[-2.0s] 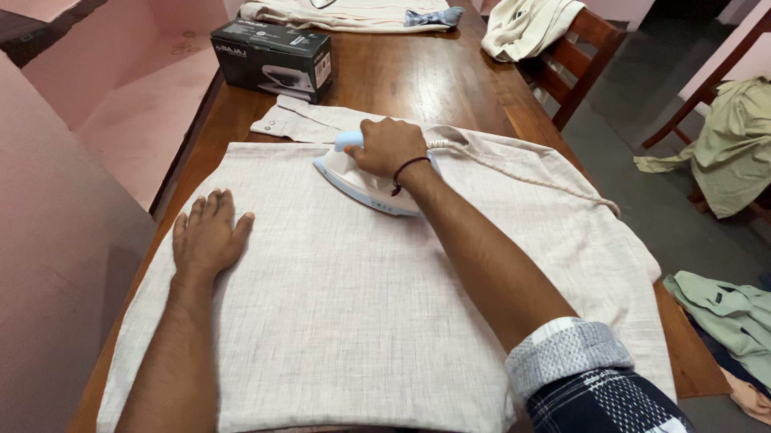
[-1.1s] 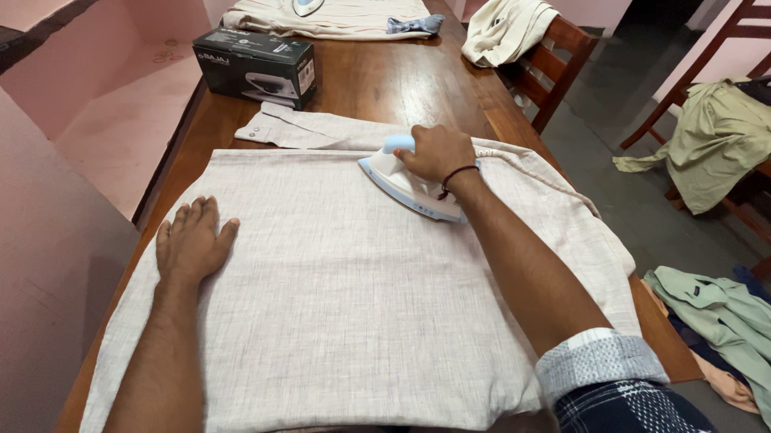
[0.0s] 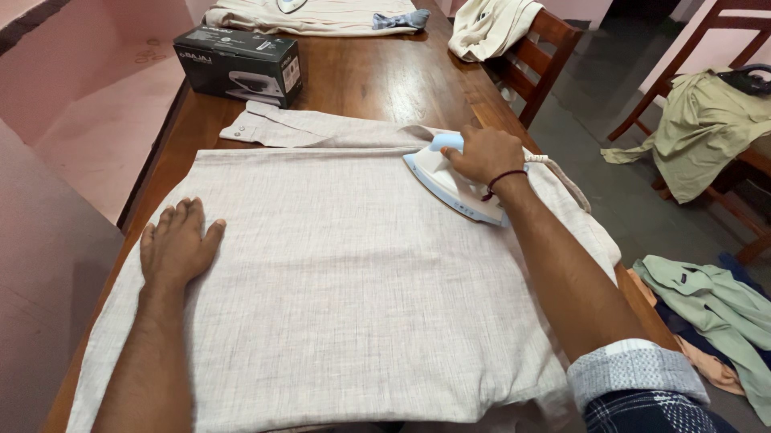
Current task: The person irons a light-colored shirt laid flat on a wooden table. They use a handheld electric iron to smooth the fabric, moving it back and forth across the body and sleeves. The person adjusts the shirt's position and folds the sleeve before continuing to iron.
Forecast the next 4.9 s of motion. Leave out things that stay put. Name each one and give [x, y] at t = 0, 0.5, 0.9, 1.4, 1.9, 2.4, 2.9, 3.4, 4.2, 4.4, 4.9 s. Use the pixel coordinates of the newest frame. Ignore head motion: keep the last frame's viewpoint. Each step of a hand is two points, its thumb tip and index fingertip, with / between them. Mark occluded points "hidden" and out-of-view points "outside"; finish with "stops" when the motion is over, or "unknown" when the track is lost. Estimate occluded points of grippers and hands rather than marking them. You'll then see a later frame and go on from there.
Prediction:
white and light-blue electric iron: [463, 182] [488, 184] [505, 185] [505, 186] [503, 186] [510, 206] [506, 199] [501, 186] [482, 191] [481, 179] [484, 182]
right hand: [443, 155]/[465, 143] [469, 154]/[492, 145] [491, 153]/[515, 150] [492, 154]/[517, 153] [488, 160]/[508, 150] [504, 200]/[498, 175] [496, 189]/[500, 166] [483, 164]/[503, 157] [466, 177]/[478, 159] [462, 161]/[481, 153] [469, 162]/[479, 153]

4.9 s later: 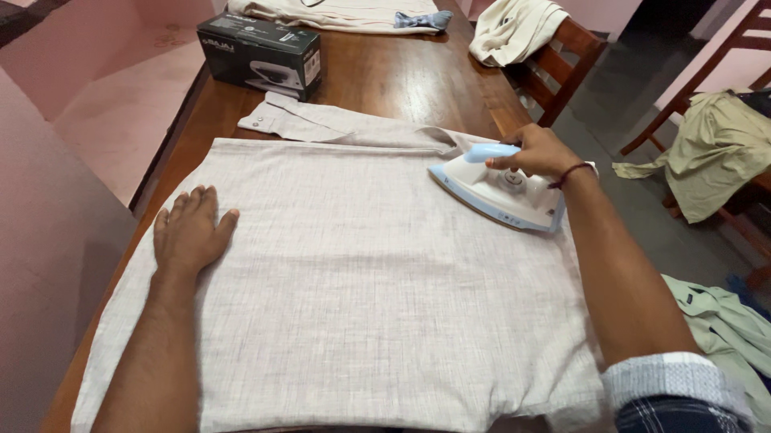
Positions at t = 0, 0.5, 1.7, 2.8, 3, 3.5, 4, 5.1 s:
white and light-blue electric iron: [502, 190] [418, 211] [439, 177] [434, 179] [435, 177] [401, 185] [341, 209] [356, 194]
left hand: [234, 214]/[208, 187] [233, 213]/[208, 187] [233, 213]/[208, 187] [231, 213]/[206, 187] [231, 214]/[206, 187] [230, 211]/[206, 185] [209, 208]/[204, 191] [220, 212]/[208, 190]
right hand: [490, 168]/[499, 160] [405, 201]/[411, 178] [422, 155]/[438, 145] [417, 161]/[428, 146] [417, 156]/[433, 146] [391, 176]/[395, 153] [320, 200]/[329, 176] [338, 185]/[348, 167]

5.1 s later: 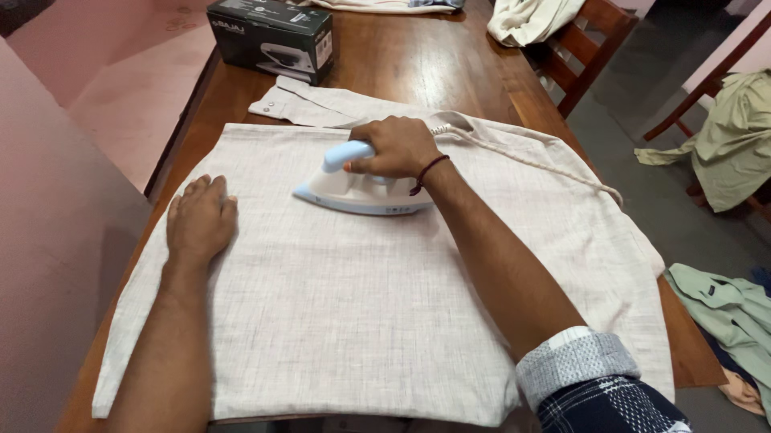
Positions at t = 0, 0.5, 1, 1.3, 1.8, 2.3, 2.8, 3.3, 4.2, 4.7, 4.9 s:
white and light-blue electric iron: [367, 182] [363, 182] [373, 162] [357, 180] [351, 192] [355, 164] [339, 199] [328, 177] [268, 198] [274, 173] [273, 174]
left hand: [231, 200]/[219, 177] [230, 201]/[217, 180] [229, 201]/[217, 180] [230, 201]/[218, 181] [232, 191]/[220, 182] [206, 172]/[194, 166] [195, 171]/[188, 164] [195, 172]/[189, 161] [138, 178]/[145, 154] [152, 178]/[161, 156] [154, 178]/[162, 156]
right hand: [349, 172]/[359, 153] [345, 175]/[358, 155] [345, 140]/[366, 130] [332, 166]/[350, 149] [334, 185]/[341, 160] [322, 138]/[344, 129] [318, 195]/[327, 167] [299, 162]/[320, 145] [227, 188]/[248, 161] [230, 153]/[253, 139] [232, 156]/[249, 134]

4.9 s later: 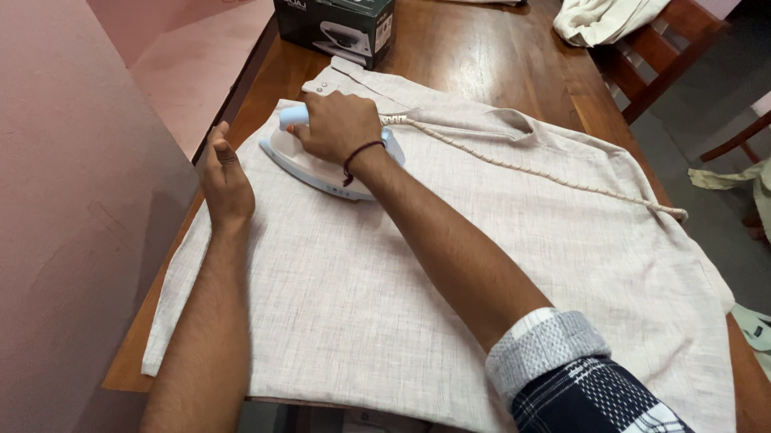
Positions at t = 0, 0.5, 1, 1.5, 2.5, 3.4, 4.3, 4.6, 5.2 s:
white and light-blue electric iron: [328, 154] [318, 167] [328, 147] [333, 141] [358, 159] [372, 173] [422, 192] [445, 158] [459, 147]
left hand: [220, 144]/[224, 124] [223, 143]/[228, 125] [255, 146]/[242, 133] [256, 176]/[257, 154] [254, 174]/[257, 155] [280, 175]/[264, 151] [282, 174]/[268, 151] [284, 176]/[269, 154] [293, 178]/[268, 151]
right hand: [291, 131]/[310, 111] [294, 153]/[320, 133] [290, 122]/[316, 109] [291, 112]/[319, 103] [329, 136]/[357, 120] [351, 155]/[375, 139] [405, 176]/[428, 158] [425, 134]/[452, 124] [439, 122]/[461, 115]

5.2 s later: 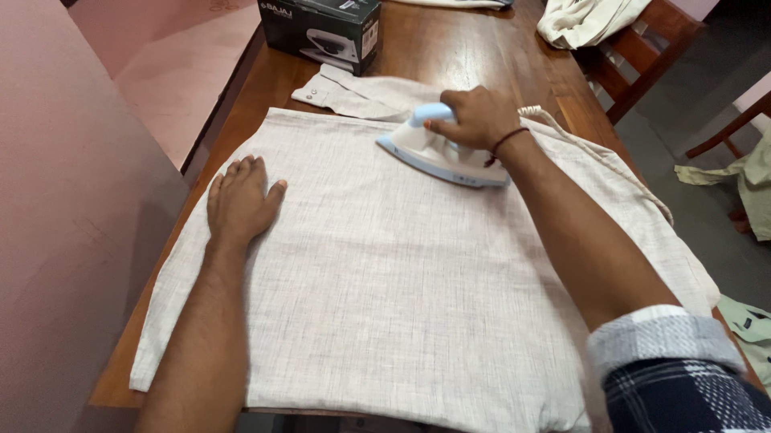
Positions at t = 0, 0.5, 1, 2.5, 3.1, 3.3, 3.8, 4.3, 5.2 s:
white and light-blue electric iron: [447, 149] [468, 200] [490, 181] [448, 177] [446, 201] [473, 203] [522, 199] [572, 182] [584, 219]
right hand: [427, 124]/[449, 117] [450, 183]/[469, 166] [470, 159]/[491, 147] [431, 160]/[446, 141] [427, 186]/[445, 169] [454, 186]/[471, 169] [503, 174]/[522, 158] [553, 148]/[583, 146] [583, 211]/[583, 187]

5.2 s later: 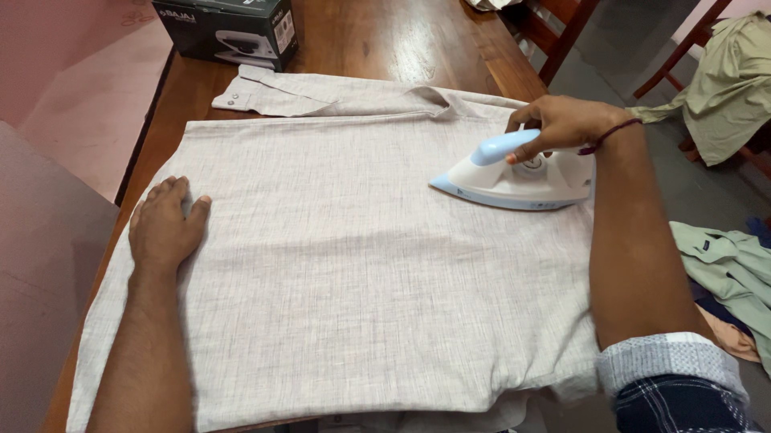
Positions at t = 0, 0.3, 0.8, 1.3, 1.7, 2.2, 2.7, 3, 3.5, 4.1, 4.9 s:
white and light-blue electric iron: [517, 176] [519, 175] [521, 149] [522, 145] [522, 147] [446, 153] [298, 180] [258, 191] [268, 180] [288, 193] [316, 179]
left hand: [205, 201]/[182, 180] [205, 200]/[181, 180] [205, 200]/[182, 179] [205, 199]/[182, 179] [206, 199]/[182, 177] [204, 200]/[180, 178] [152, 189]/[134, 160] [137, 196]/[97, 155] [167, 196]/[151, 167] [184, 197]/[184, 180] [186, 199]/[183, 181]
right hand: [513, 167]/[511, 144] [517, 168]/[516, 143] [505, 126]/[528, 113] [503, 120]/[527, 110] [503, 122]/[527, 114] [436, 136]/[447, 104] [276, 166]/[285, 138] [228, 183]/[242, 156] [238, 167]/[254, 145] [259, 179]/[275, 159] [291, 168]/[305, 146]

